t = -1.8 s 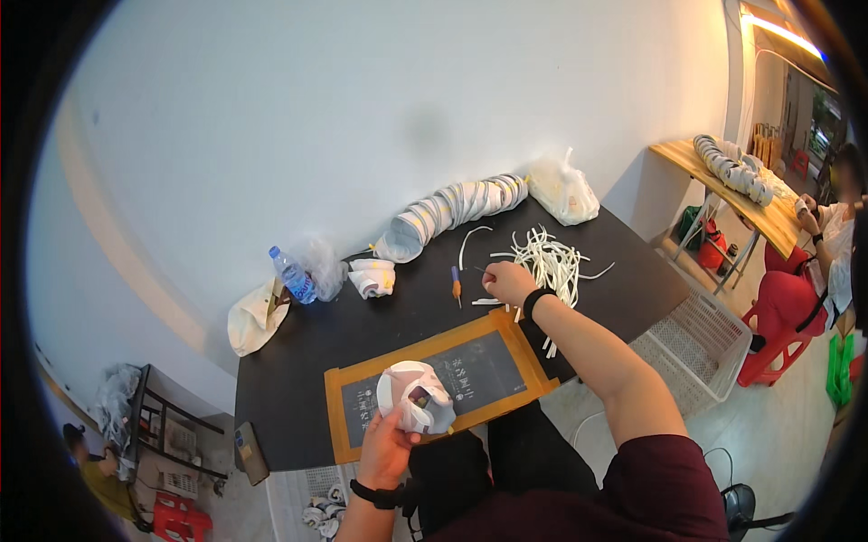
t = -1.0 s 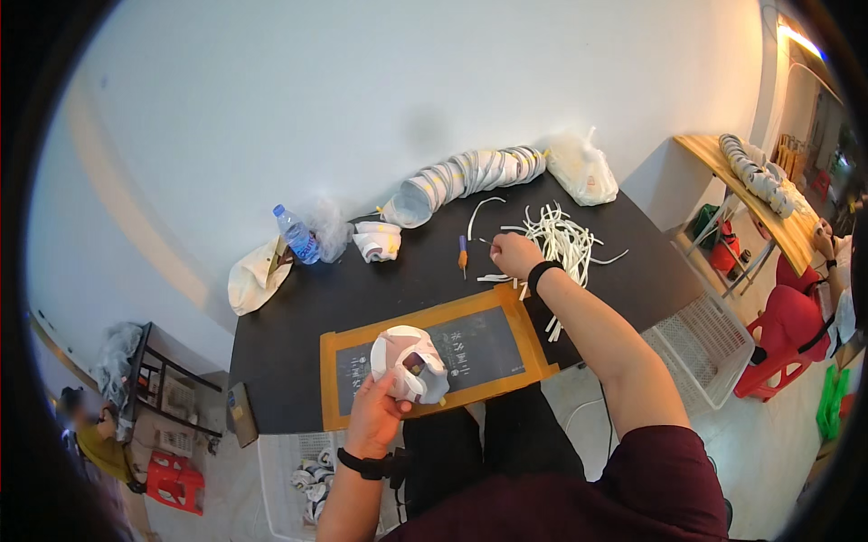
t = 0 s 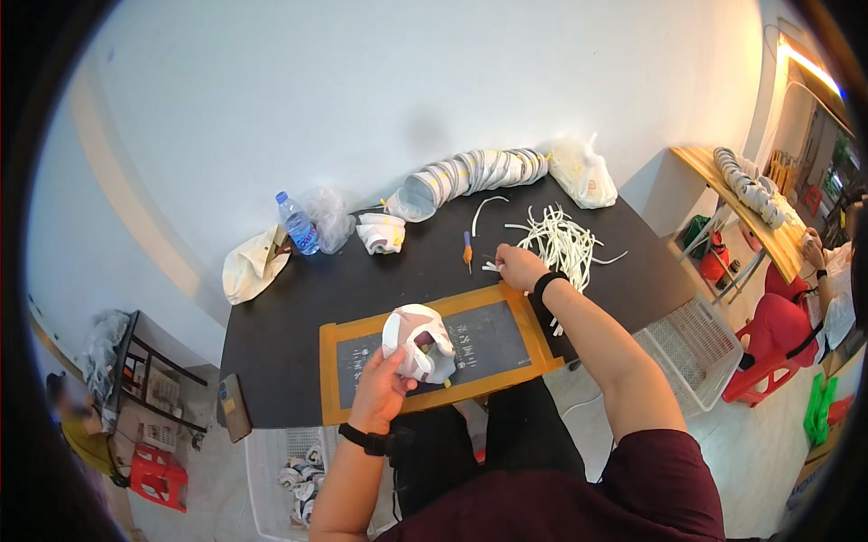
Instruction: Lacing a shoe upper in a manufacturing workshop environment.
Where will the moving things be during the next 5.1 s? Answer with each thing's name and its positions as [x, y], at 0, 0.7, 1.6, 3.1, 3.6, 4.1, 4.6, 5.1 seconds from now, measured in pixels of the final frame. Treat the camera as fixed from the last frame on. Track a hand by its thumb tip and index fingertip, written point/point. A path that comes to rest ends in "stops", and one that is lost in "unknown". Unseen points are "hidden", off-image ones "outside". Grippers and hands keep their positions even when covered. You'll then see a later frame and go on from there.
white and mauve shoe upper: [418, 343] [417, 331] [414, 338] [401, 341] [406, 344] [404, 336] [398, 340] [398, 334]
flat white shoelace: [494, 268] [440, 302] [418, 330] [407, 334] [414, 321] [411, 319] [408, 313] [408, 309]
green-handled lacing awl: [491, 257] [449, 278] [424, 316] hidden hidden hidden hidden hidden
left hand: [399, 348]/[406, 339] [402, 338]/[406, 328] [413, 347]/[410, 336] [404, 357]/[399, 349] [405, 360]/[405, 357] [399, 360]/[403, 355] stops
right hand: [501, 265]/[500, 265] [442, 303]/[437, 301] [429, 335]/[427, 333] [434, 361]/[423, 353] [428, 362]/[419, 354] [415, 372]/[411, 369] [416, 365]/[413, 357] [414, 365]/[413, 358]

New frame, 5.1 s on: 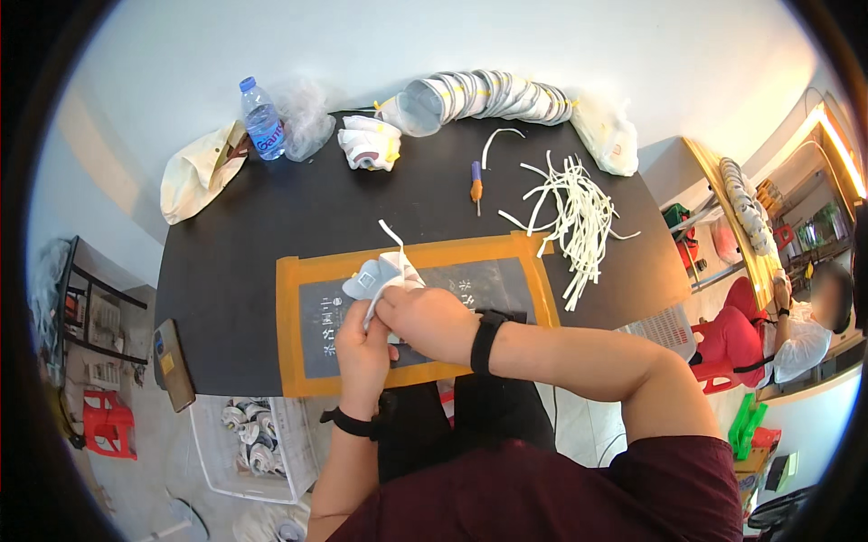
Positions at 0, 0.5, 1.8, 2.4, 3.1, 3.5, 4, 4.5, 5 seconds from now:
white and mauve shoe upper: [381, 282] [374, 288] [378, 292] [380, 295] [429, 324] [406, 359] [394, 357] [394, 384] [381, 389]
flat white shoelace: [400, 252] [397, 251] [402, 252] [412, 252] [441, 366] [458, 400] [407, 356] [404, 366] [396, 391]
green-handled lacing awl: hidden hidden hidden hidden [469, 287] [453, 350] [433, 339] [430, 351] [426, 364]
left hand: [380, 312]/[387, 302] [375, 312]/[382, 300] [366, 307]/[371, 297] [374, 310]/[381, 302] [417, 350]/[428, 332] [397, 394]/[410, 385] [397, 395]/[406, 384] [389, 417]/[407, 409] [381, 422]/[396, 417]
right hand: [398, 323]/[398, 314] [387, 309]/[386, 309] [401, 306]/[401, 305] [398, 317]/[392, 310] [436, 306]/[434, 295] [444, 363]/[431, 356] [418, 350]/[418, 342] [412, 340]/[406, 346] [398, 378]/[397, 374]

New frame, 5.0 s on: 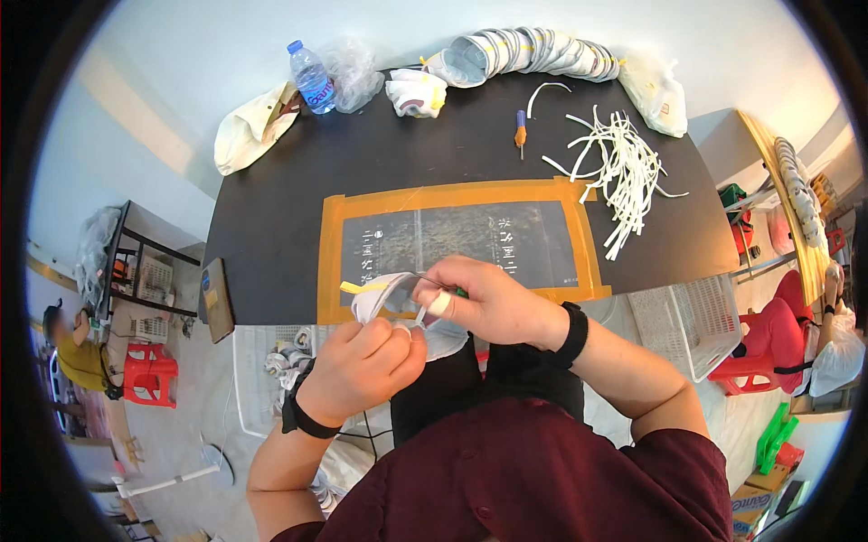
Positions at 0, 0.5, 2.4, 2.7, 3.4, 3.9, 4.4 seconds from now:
white and mauve shoe upper: [407, 312] [415, 322] [388, 310] [389, 291] [399, 315] [400, 313] [400, 308]
flat white shoelace: [422, 314] [435, 304] [417, 283] [445, 321] [405, 332] [415, 325] [422, 319]
green-handled lacing awl: [454, 290] [467, 284] [442, 295] [500, 274] [445, 336] [477, 304] [488, 296]
left hand: [403, 348]/[418, 341] [412, 361]/[427, 352] [394, 349]/[406, 340] [377, 331]/[384, 310] [376, 321]/[389, 319] [366, 321]/[382, 314] [371, 321]/[376, 296]
right hand: [424, 301]/[425, 299] [439, 285]/[441, 295] [414, 307]/[415, 303] [459, 275]/[443, 265] [435, 344]/[411, 329] [450, 319]/[444, 319] [465, 302]/[459, 300]

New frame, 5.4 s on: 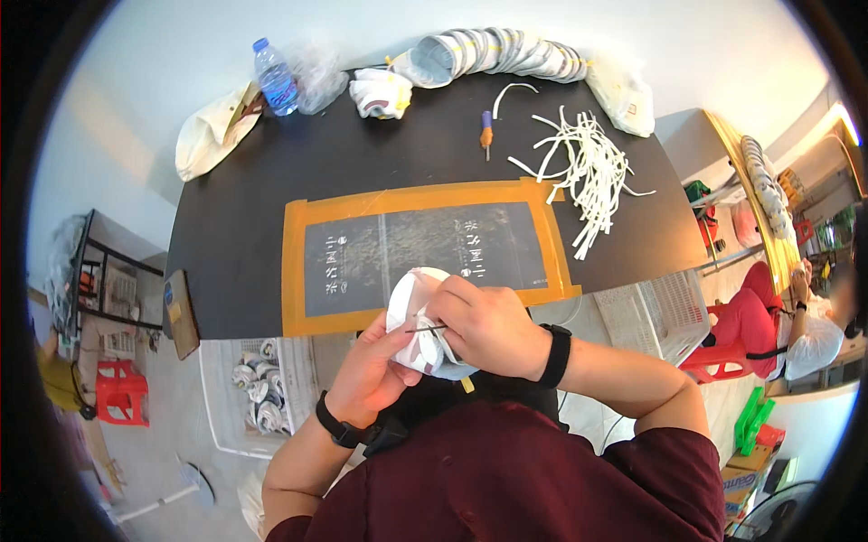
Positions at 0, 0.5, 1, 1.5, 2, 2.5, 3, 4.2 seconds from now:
white and mauve shoe upper: [423, 322] [404, 322] [393, 323] [392, 323] [385, 322] [380, 320] [384, 332] [393, 335]
flat white shoelace: [427, 329] [412, 330] [418, 333] [421, 337] [413, 334] [411, 329] [410, 342] [410, 338]
green-handled lacing awl: [437, 328] [440, 339] [480, 297] [482, 304] [478, 302] [497, 297] [475, 312] [454, 299]
left hand: [407, 323]/[417, 309] [382, 321]/[396, 305] [360, 336]/[366, 309] [358, 334]/[363, 304] [360, 347]/[353, 305] [353, 347]/[348, 316] [356, 356]/[351, 330] [332, 310]/[357, 304]
right hand: [445, 325]/[432, 307] [443, 338]/[435, 319] [448, 308]/[456, 308] [454, 311]/[454, 315] [449, 307]/[447, 311] [469, 300]/[465, 295] [442, 323]/[448, 322] [431, 305]/[412, 296]

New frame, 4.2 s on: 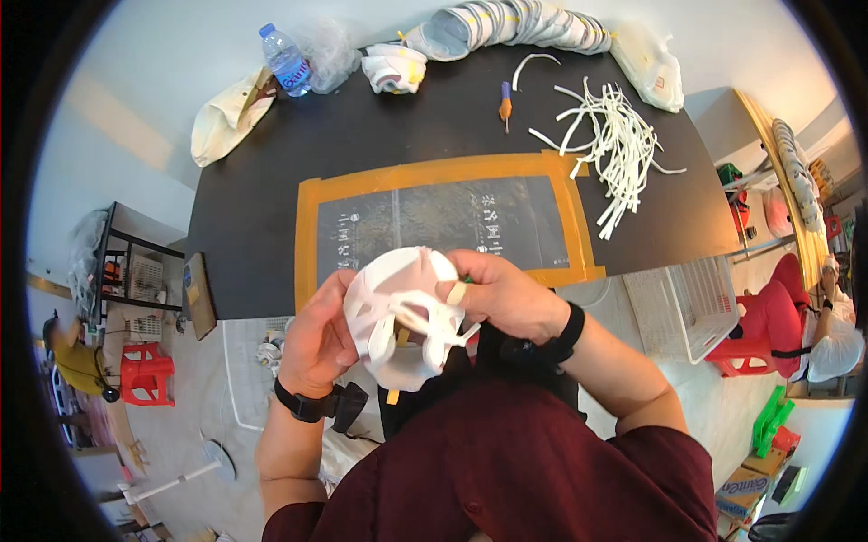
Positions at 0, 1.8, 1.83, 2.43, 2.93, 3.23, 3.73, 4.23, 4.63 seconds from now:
white and mauve shoe upper: [403, 316] [412, 279] [410, 271] [408, 251] [401, 254] [402, 256] [401, 258] [384, 239] [382, 238]
flat white shoelace: [420, 320] [431, 290] [429, 284] [425, 255] [423, 268] [422, 271] [422, 272] [416, 253] [424, 244]
green-handled lacing awl: [468, 279] [499, 259] [505, 251] [463, 241] [464, 255] [461, 258] [460, 264] [447, 268] [429, 282]
left hand: [340, 290]/[367, 284] [397, 296]/[401, 256] [397, 293]/[400, 254] [398, 262]/[397, 236] [406, 274]/[399, 243] [409, 280]/[400, 249] [416, 285]/[403, 253] [405, 264]/[394, 237] [407, 263]/[401, 241]
right hand: [443, 286]/[425, 276] [454, 279]/[452, 276] [461, 264]/[456, 265] [431, 245]/[427, 238] [431, 266]/[432, 260] [432, 269]/[431, 262] [436, 274]/[433, 265] [441, 271]/[441, 261] [436, 286]/[419, 271]

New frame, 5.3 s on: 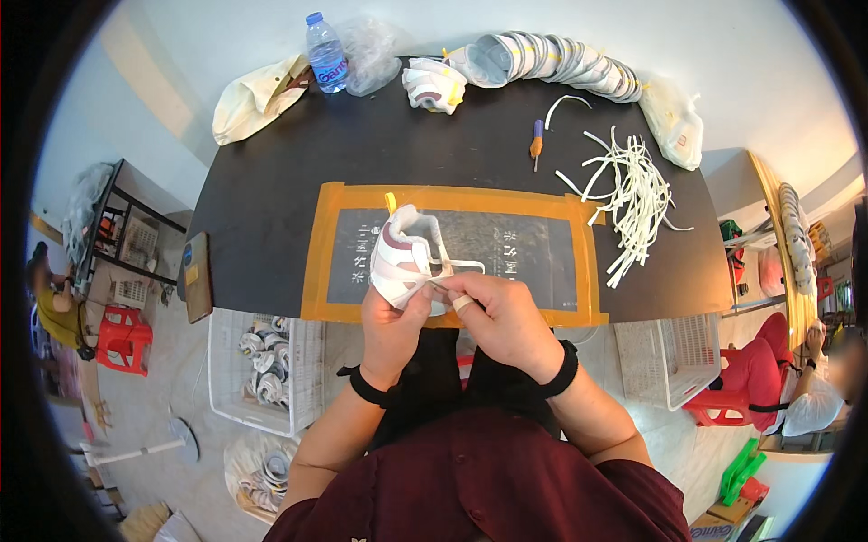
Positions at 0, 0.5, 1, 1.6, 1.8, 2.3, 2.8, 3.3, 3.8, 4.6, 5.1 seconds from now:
white and mauve shoe upper: [408, 257] [412, 258] [410, 259] [401, 261] [403, 262] [398, 257] [418, 257] [411, 262] [422, 298] [421, 301] [414, 312]
flat white shoelace: [454, 270] [458, 270] [457, 269] [443, 266] [428, 258] [435, 252] [431, 263] [425, 277] [435, 309] [449, 288] [433, 311]
green-handled lacing awl: [452, 294] [453, 293] [448, 293] hidden hidden hidden hidden [495, 265] [463, 293] [503, 271] [467, 277]
left hand: [428, 289]/[426, 268] [427, 294]/[425, 268] [425, 291]/[426, 269] [418, 294]/[417, 272] [417, 294]/[414, 271] [413, 291]/[410, 271] [427, 295]/[426, 276] [405, 281]/[405, 256] [410, 303]/[406, 277] [407, 302]/[403, 281] [391, 316]/[391, 290]
right hand: [460, 298]/[444, 285] [459, 298]/[442, 287] [456, 299]/[440, 284] [443, 297]/[440, 290] [434, 285]/[434, 278] [430, 282]/[424, 274] [437, 276]/[437, 272] [466, 271]/[471, 265] [437, 309]/[426, 296] [490, 281]/[483, 270] [449, 289]/[432, 274]

